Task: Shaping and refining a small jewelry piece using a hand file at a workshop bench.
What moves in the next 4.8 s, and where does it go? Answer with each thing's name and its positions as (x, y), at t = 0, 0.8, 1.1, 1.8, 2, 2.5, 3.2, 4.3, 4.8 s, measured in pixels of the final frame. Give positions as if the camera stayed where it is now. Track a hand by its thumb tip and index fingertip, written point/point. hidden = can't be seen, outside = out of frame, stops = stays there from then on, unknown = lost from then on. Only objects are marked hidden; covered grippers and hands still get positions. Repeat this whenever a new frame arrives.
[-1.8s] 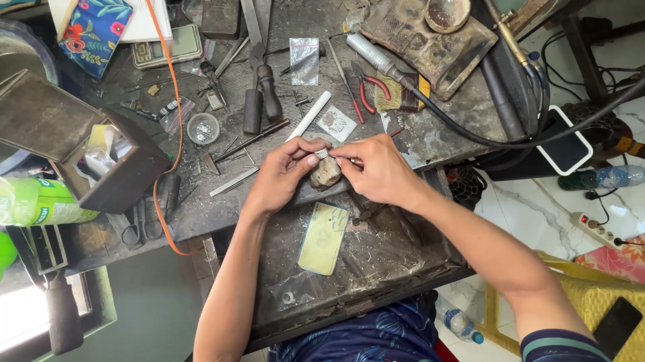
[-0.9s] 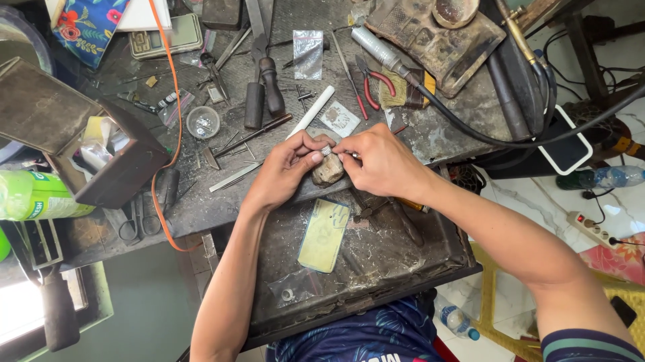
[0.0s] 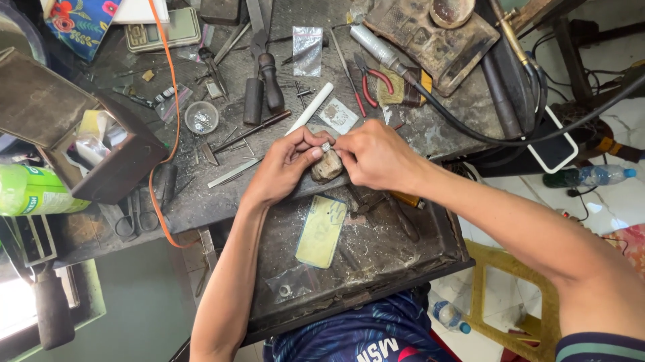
right hand: (345, 152)/(349, 165) (341, 158)/(345, 167) (341, 149)/(349, 155) (339, 159)/(344, 164) (343, 158)/(344, 167) (342, 154)/(350, 160) (335, 157)/(343, 159) (350, 156)/(340, 151) (342, 156)/(332, 149)

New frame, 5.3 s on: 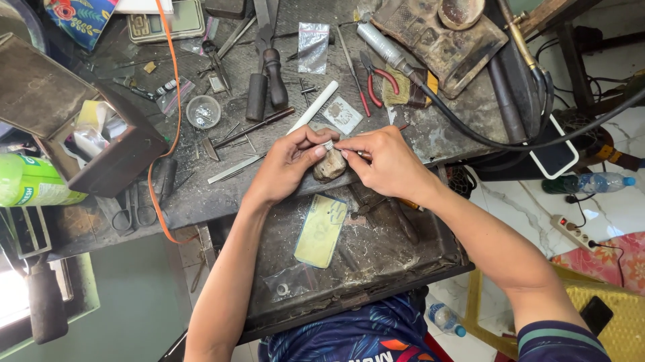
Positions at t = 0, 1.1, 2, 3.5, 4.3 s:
right hand: (346, 152)/(334, 149) (344, 151)/(341, 156) (346, 149)/(343, 154) (344, 161)/(350, 166) (345, 160)/(348, 171)

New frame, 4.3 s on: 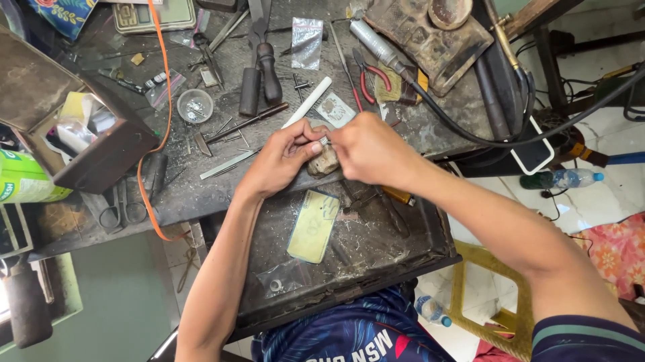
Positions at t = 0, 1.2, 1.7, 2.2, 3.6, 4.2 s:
right hand: (340, 155)/(342, 166) (337, 149)/(346, 152) (347, 144)/(342, 144) (347, 151)/(333, 142) stops

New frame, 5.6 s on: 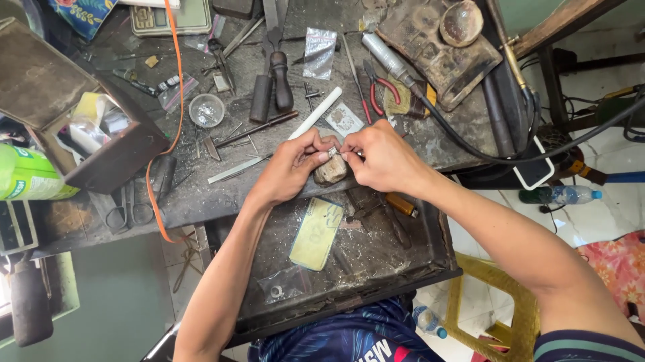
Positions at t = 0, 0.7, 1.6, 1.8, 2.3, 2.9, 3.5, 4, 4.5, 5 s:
right hand: (350, 155)/(353, 161) (348, 161)/(353, 168) (345, 159)/(351, 164) (345, 151)/(352, 157) (348, 158)/(355, 165) (347, 160)/(354, 167) (347, 159)/(354, 165) (347, 159)/(352, 163) (352, 160)/(340, 156) (347, 158)/(338, 158)

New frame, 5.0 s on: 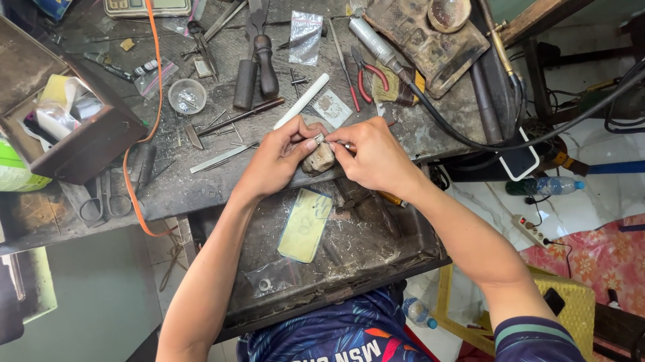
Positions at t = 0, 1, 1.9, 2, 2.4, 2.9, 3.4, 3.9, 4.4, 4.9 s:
right hand: (335, 145)/(325, 145) (331, 145)/(332, 154) (332, 142)/(339, 150) (333, 148)/(341, 159) (332, 144)/(342, 153) (330, 143)/(340, 151) (331, 146)/(340, 156) (331, 148)/(342, 157) (334, 148)/(338, 159) (332, 142)/(332, 143)

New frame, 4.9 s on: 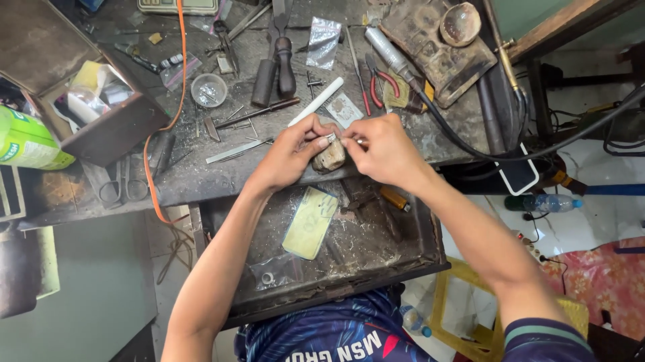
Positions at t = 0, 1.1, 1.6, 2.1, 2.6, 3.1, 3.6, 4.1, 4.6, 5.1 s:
right hand: (344, 141)/(344, 142) (420, 268)/(407, 262) (353, 145)/(342, 141) (350, 143)/(339, 142) (350, 144)/(339, 141) (351, 143)/(339, 142) (351, 143)/(340, 142) (348, 142)/(350, 149) (349, 143)/(358, 153) (348, 141)/(357, 151)

